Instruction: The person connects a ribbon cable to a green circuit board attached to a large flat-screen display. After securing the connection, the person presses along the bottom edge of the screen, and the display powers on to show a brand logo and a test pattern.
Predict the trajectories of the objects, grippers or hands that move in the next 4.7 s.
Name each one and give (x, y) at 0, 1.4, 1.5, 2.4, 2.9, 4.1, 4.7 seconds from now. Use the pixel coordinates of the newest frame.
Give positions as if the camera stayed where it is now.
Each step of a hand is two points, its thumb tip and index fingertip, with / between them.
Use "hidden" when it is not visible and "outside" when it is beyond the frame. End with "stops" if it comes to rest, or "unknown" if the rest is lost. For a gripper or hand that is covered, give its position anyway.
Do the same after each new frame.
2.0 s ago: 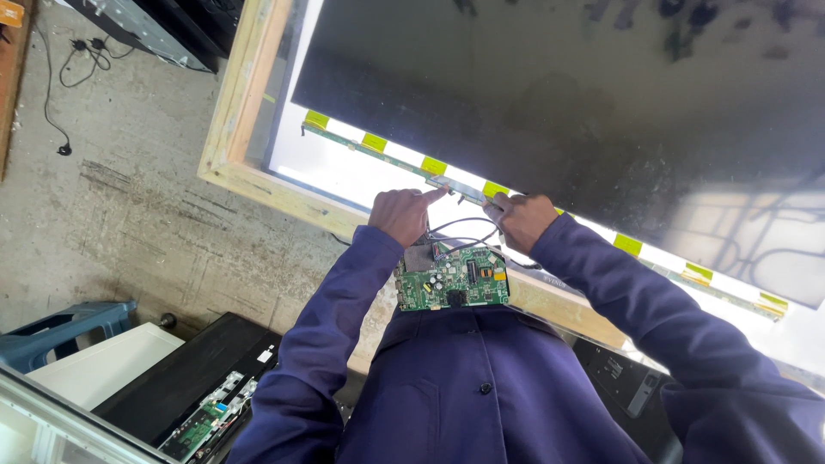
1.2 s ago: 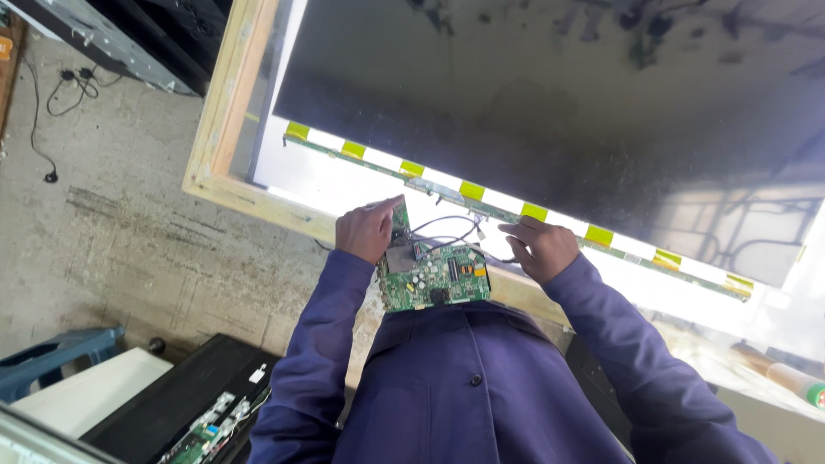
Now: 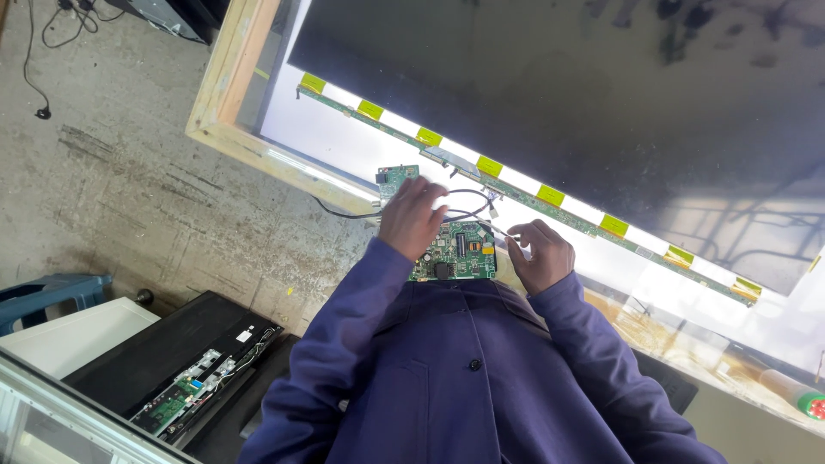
black looped cable with connector: (477, 197) (491, 205) (492, 207) (493, 220) stops
left hand: (445, 208)/(445, 196) (488, 202)/(483, 199) (488, 217)/(481, 212) (498, 222)/(487, 217) (491, 224)/(487, 220) (494, 228)/(487, 222) (492, 227)/(490, 215)
right hand: (507, 238)/(513, 238) (493, 250)/(490, 250) stops

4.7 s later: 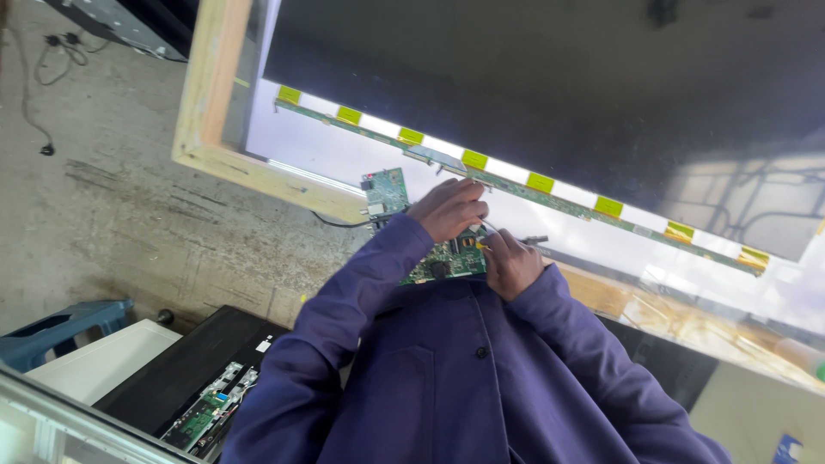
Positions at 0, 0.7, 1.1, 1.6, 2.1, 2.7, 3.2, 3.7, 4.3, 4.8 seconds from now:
black looped cable with connector: (483, 222) (463, 203) stops
left hand: (484, 223)/(480, 211) (380, 178)/(377, 173) (380, 174)/(376, 174) (382, 172)/(379, 174) (384, 174)/(380, 173) stops
right hand: (482, 250)/(484, 245) (531, 251)/(525, 245) (528, 242)/(520, 237) (531, 241)/(522, 236) (466, 173)/(478, 173) (462, 173)/(473, 172) (448, 170)/(463, 167) (413, 161)/(432, 155) (402, 158)/(421, 147) (473, 183)/(495, 204)

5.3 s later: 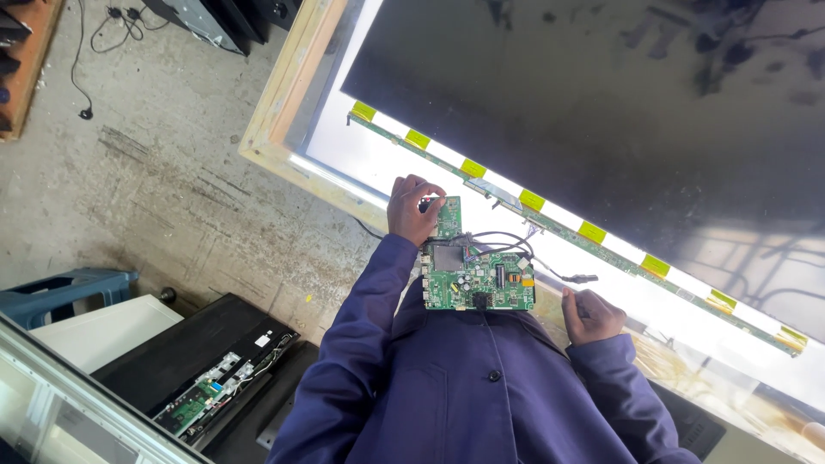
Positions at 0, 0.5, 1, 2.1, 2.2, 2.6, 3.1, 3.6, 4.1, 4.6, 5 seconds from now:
left hand: (444, 200)/(442, 197) (443, 198)/(440, 196) (444, 199)/(441, 196) (447, 194)/(445, 193) (446, 192)/(445, 193) (445, 196)/(444, 195) (443, 193)/(461, 174) (444, 196)/(477, 169) (438, 193)/(473, 169) (433, 192)/(456, 164) (404, 174)/(419, 140)
right hand: (565, 290)/(571, 310) (564, 288)/(570, 309) (564, 288)/(576, 314) (580, 234)/(572, 224) (563, 225)/(559, 199) (541, 226)/(534, 201) stops

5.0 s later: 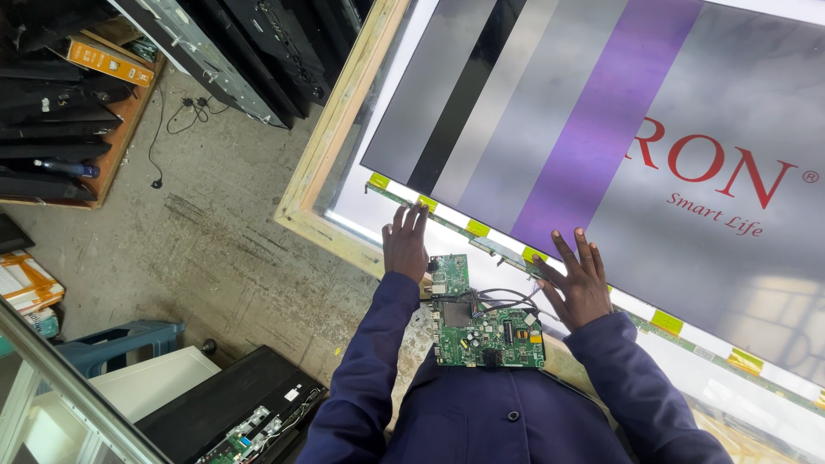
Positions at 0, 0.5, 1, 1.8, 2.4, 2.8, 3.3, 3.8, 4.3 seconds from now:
right hand: (537, 281)/(533, 260) (537, 281)/(535, 259) (542, 280)/(540, 263) (539, 284)/(538, 260) (565, 307)/(566, 301) (625, 349)/(618, 355) (648, 344)/(675, 324) (703, 371)/(751, 359) (764, 387)/outside

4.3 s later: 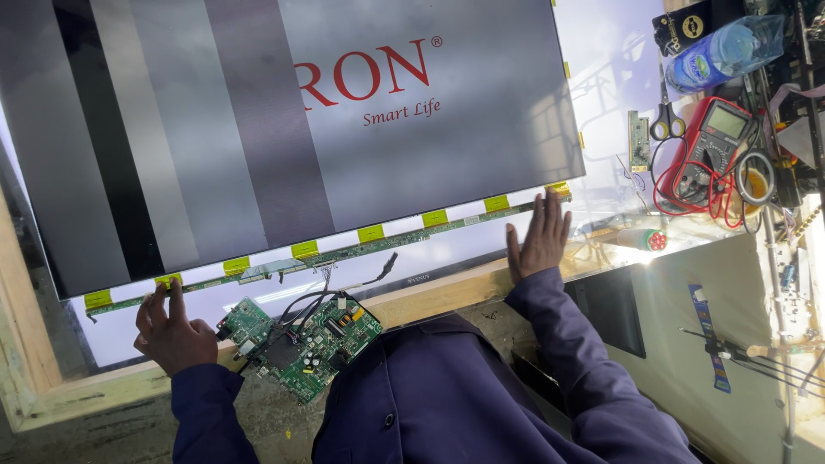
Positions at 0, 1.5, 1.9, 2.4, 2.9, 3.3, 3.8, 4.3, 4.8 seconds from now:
right hand: (509, 225)/(541, 193) (374, 276)/(369, 249) (362, 274)/(358, 247) (313, 280)/(298, 258) (318, 283)/(306, 260) (317, 286)/(308, 261) (379, 296)/(404, 306) (371, 297)/(393, 306) (369, 299)/(393, 311)

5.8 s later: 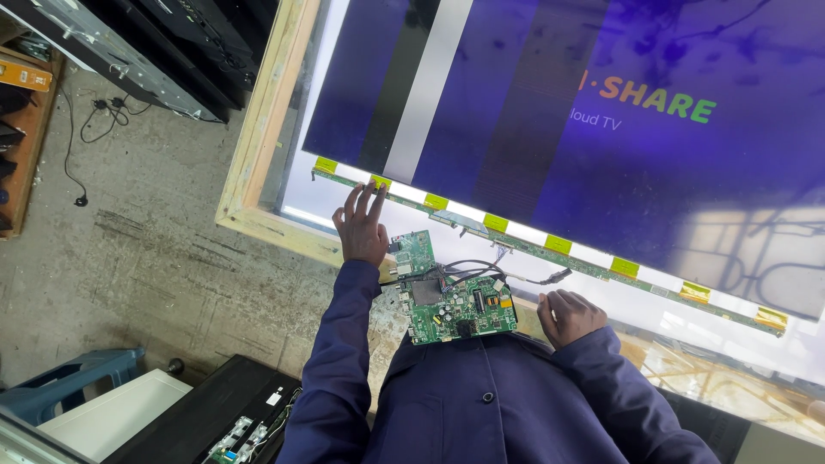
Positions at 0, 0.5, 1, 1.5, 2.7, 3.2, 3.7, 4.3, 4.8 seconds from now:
left hand: (373, 225)/(384, 186) (373, 225)/(384, 185) (373, 225)/(384, 185) (372, 226)/(382, 186) (334, 202)/(331, 166) (334, 199)/(325, 164) stops

